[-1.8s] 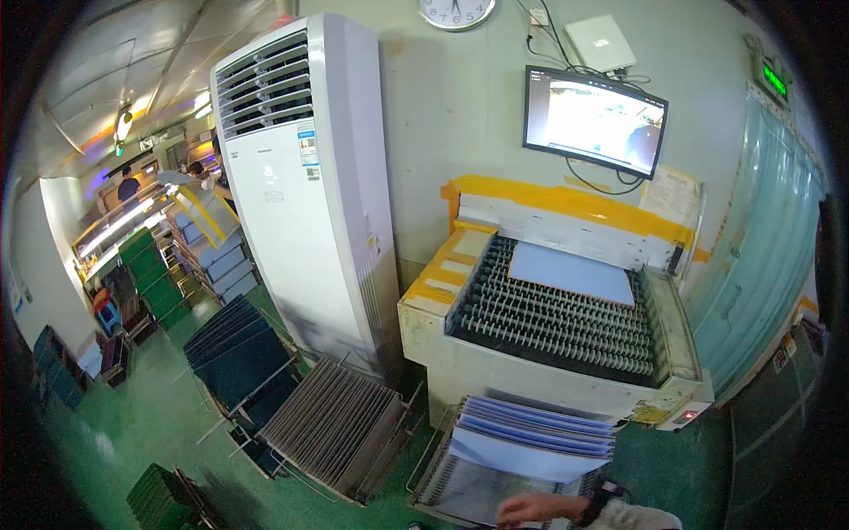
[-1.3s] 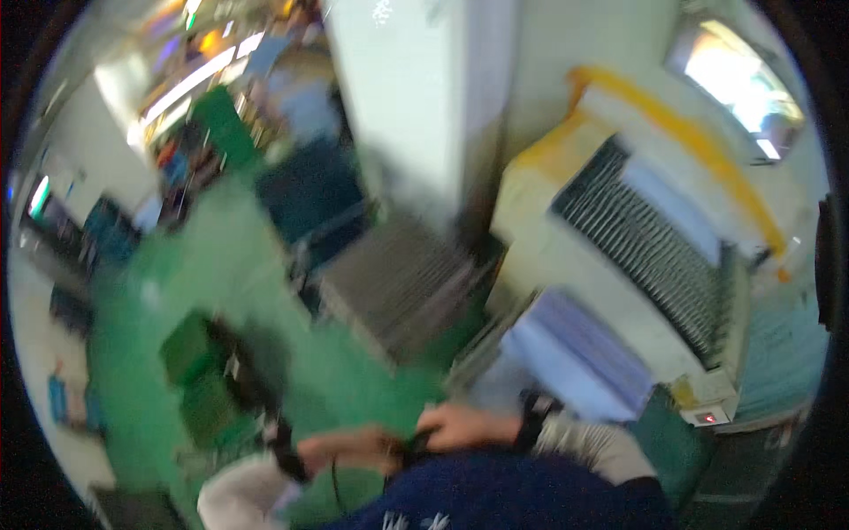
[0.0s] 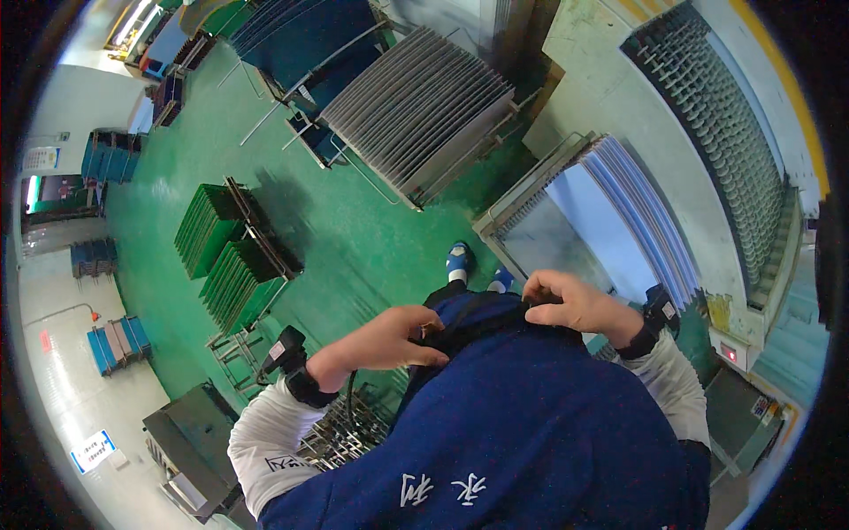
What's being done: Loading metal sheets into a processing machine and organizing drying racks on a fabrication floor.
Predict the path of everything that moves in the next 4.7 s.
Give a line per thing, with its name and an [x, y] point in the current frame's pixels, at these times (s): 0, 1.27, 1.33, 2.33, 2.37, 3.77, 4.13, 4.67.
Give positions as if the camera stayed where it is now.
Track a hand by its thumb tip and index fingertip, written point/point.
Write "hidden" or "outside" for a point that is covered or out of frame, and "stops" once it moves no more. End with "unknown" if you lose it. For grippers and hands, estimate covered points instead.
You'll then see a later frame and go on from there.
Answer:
left hand: [443, 360]/[441, 331] [417, 355]/[425, 344] [421, 354]/[428, 340] [420, 382]/[416, 368] [419, 383]/[415, 370] [458, 343]/[462, 325] [485, 336]/[485, 322] [482, 327]/[488, 318]
right hand: [530, 319]/[529, 303] [529, 328]/[522, 313] [530, 325]/[523, 312] [527, 324]/[519, 312] [527, 324]/[518, 312] [557, 302]/[546, 303] [570, 334]/[562, 309] [558, 340]/[558, 325]

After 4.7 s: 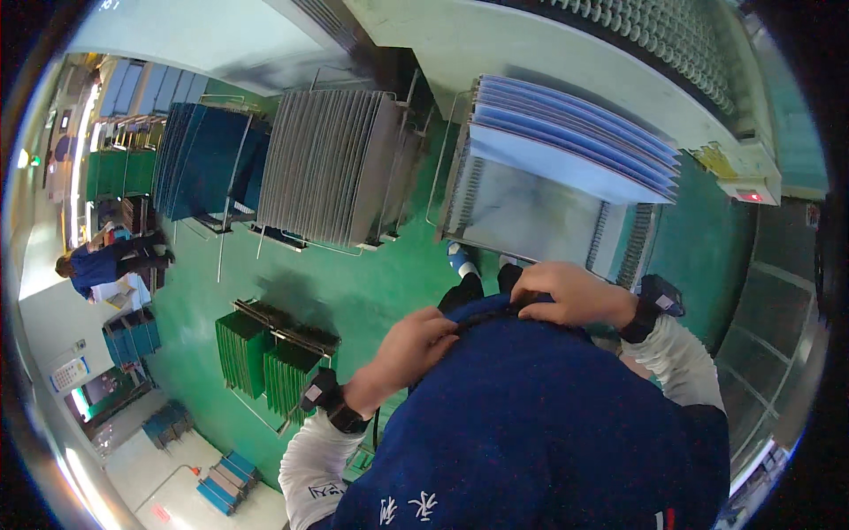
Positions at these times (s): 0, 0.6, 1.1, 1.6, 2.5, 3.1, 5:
light blue metal sheet: [562, 168] [562, 168] [562, 168] [562, 168] [556, 167] [550, 170] outside
left hand: [452, 340]/[455, 329] [469, 323]/[474, 308] [457, 326]/[466, 310] [480, 312]/[478, 301] [461, 311]/[461, 299] [449, 329]/[449, 315] [438, 374]/[447, 356]
right hand: [528, 317]/[524, 301] [547, 337]/[548, 323] [533, 337]/[532, 328] [501, 315]/[491, 299] [586, 190]/[584, 161] [578, 182]/[578, 167] [638, 8]/[638, 8]

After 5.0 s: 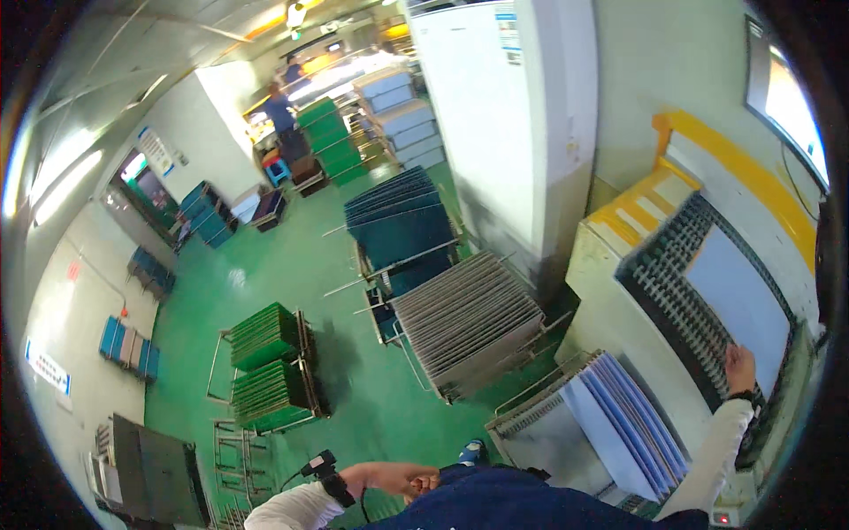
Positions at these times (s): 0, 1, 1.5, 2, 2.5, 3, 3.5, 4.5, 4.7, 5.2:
light blue metal sheet: [740, 302] [747, 274] [747, 274] [747, 274] [747, 274] [747, 274] [747, 274] [747, 274] [747, 274] hidden
light blue metal sheet: [604, 437] [604, 437] [604, 437] [604, 437] [604, 437] [604, 437] [597, 434] [712, 357] [725, 343] [739, 312]
left hand: [415, 497]/[432, 493] [451, 476]/[458, 468] [462, 467]/[468, 460] [476, 455]/[479, 452] [468, 458]/[475, 452] [460, 468]/[469, 461] [479, 478]/[482, 472] [436, 460]/[434, 464] [433, 467]/[427, 470] [425, 473]/[423, 470]
right hand: [731, 345]/[732, 345] [491, 470]/[489, 458] [495, 466]/[490, 456] [499, 451]/[495, 445] [511, 461]/[508, 457] [585, 440]/[590, 433] [606, 446]/[611, 444] [731, 419]/[732, 413] [725, 396]/[724, 396] [733, 351]/[726, 350]

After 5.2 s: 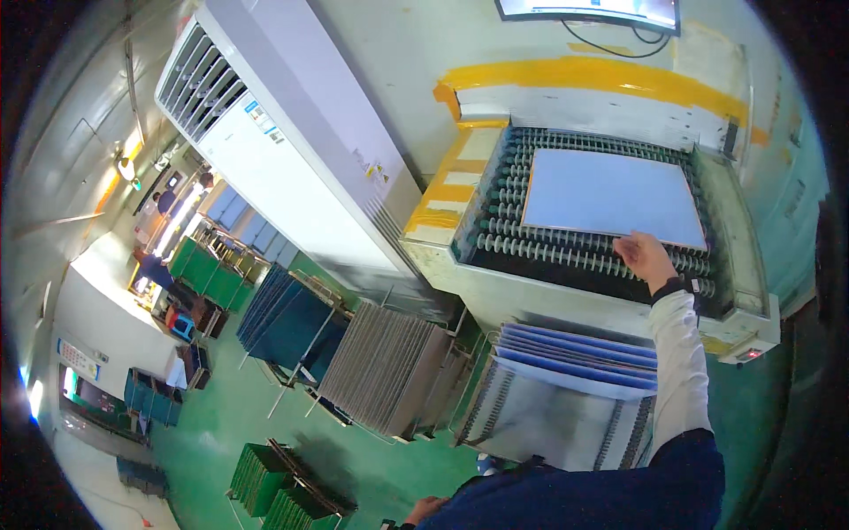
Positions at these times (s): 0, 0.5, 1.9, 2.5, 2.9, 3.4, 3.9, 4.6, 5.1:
light blue metal sheet: [613, 196] [605, 152] stops
light blue metal sheet: [573, 379] [573, 379] [537, 386] [584, 303] [579, 262] [604, 239] [596, 225] [599, 216] [594, 198]
left hand: [443, 506]/[443, 504] [449, 493]/[446, 493] [449, 475]/[452, 476] [477, 468]/[475, 468] [509, 463]/[511, 460] [502, 459]/[497, 456] [477, 471]/[483, 467] [492, 481]/[499, 472] [500, 480]/[507, 473]
right hand: [632, 232]/[625, 237] [573, 339]/[570, 342] [585, 366]/[591, 363] [665, 302]/[667, 294] [653, 295]/[643, 291] [646, 269]/[641, 268] [619, 288]/[610, 293] [588, 287]/[593, 265] [574, 315]/[574, 300]

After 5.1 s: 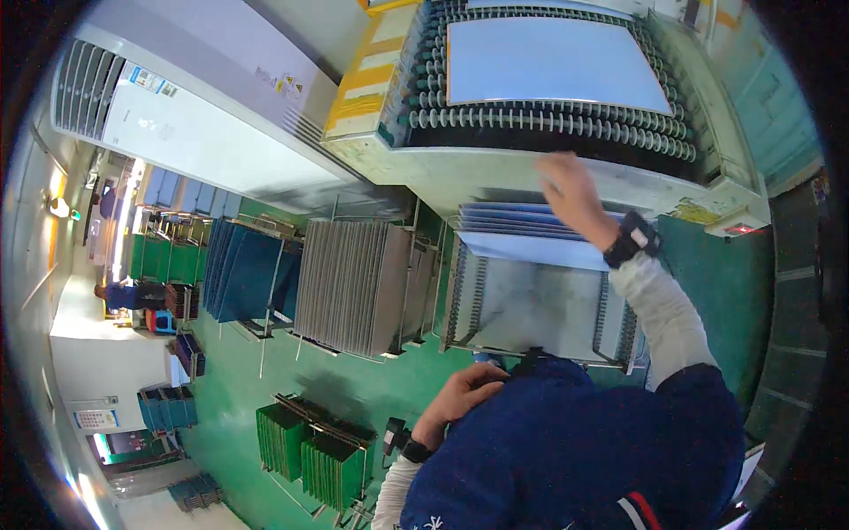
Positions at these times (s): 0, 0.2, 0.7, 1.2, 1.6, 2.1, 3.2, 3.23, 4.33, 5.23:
light blue metal sheet: [533, 250] [533, 250] [535, 257] [535, 249] [552, 206] [562, 131] [564, 106] [563, 106] [551, 19] [551, 19]
left hand: [500, 386]/[505, 375] [498, 385]/[502, 376] [456, 375]/[463, 374] [453, 406]/[455, 416] [453, 394]/[455, 405] [453, 393]/[451, 399] [447, 403]/[445, 393] [447, 404]/[446, 394] [449, 401]/[449, 403] [455, 398]/[458, 407]
right hand: [543, 183]/[541, 166] [540, 245]/[540, 234] [547, 251]/[546, 243] [562, 231]/[564, 223] [603, 172]/[607, 153] [651, 179]/[647, 175] [597, 164]/[589, 174] [597, 164]/[588, 173] [551, 260]/[550, 232] [565, 226]/[569, 221]

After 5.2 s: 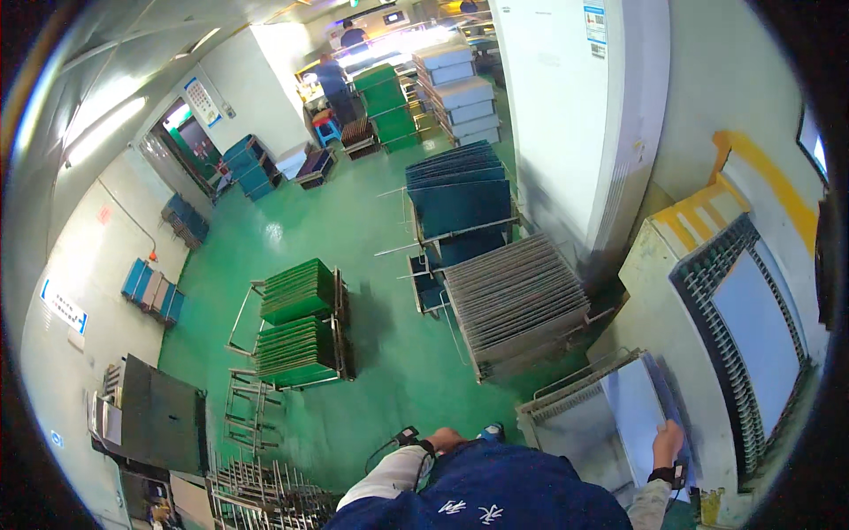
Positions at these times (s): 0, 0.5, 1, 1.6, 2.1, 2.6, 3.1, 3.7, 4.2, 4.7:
light blue metal sheet: [639, 421] [693, 409] [711, 397] [731, 389] [736, 377] [748, 374] [751, 371] [749, 351] stops
light blue metal sheet: hidden [688, 424] [688, 424] [688, 424] [688, 424] [688, 424] [688, 424] [688, 424] [637, 415] [637, 419]
left hand: [467, 442]/[456, 448] [471, 438]/[459, 441] [463, 436]/[462, 430] [450, 433]/[459, 431] [445, 432]/[448, 430] [450, 428]/[444, 426] [457, 434]/[449, 431] [460, 445]/[454, 441] [474, 442]/[459, 449] [473, 442]/[460, 448]
right hand: [660, 430]/[665, 429] [722, 443]/[729, 435] [706, 462]/[705, 456] [702, 444]/[698, 444] [707, 426]/[700, 425] [717, 420]/[710, 421] [721, 420]/[713, 421] [651, 429]/[662, 423] [652, 430]/[661, 421] [674, 420]/[678, 422]

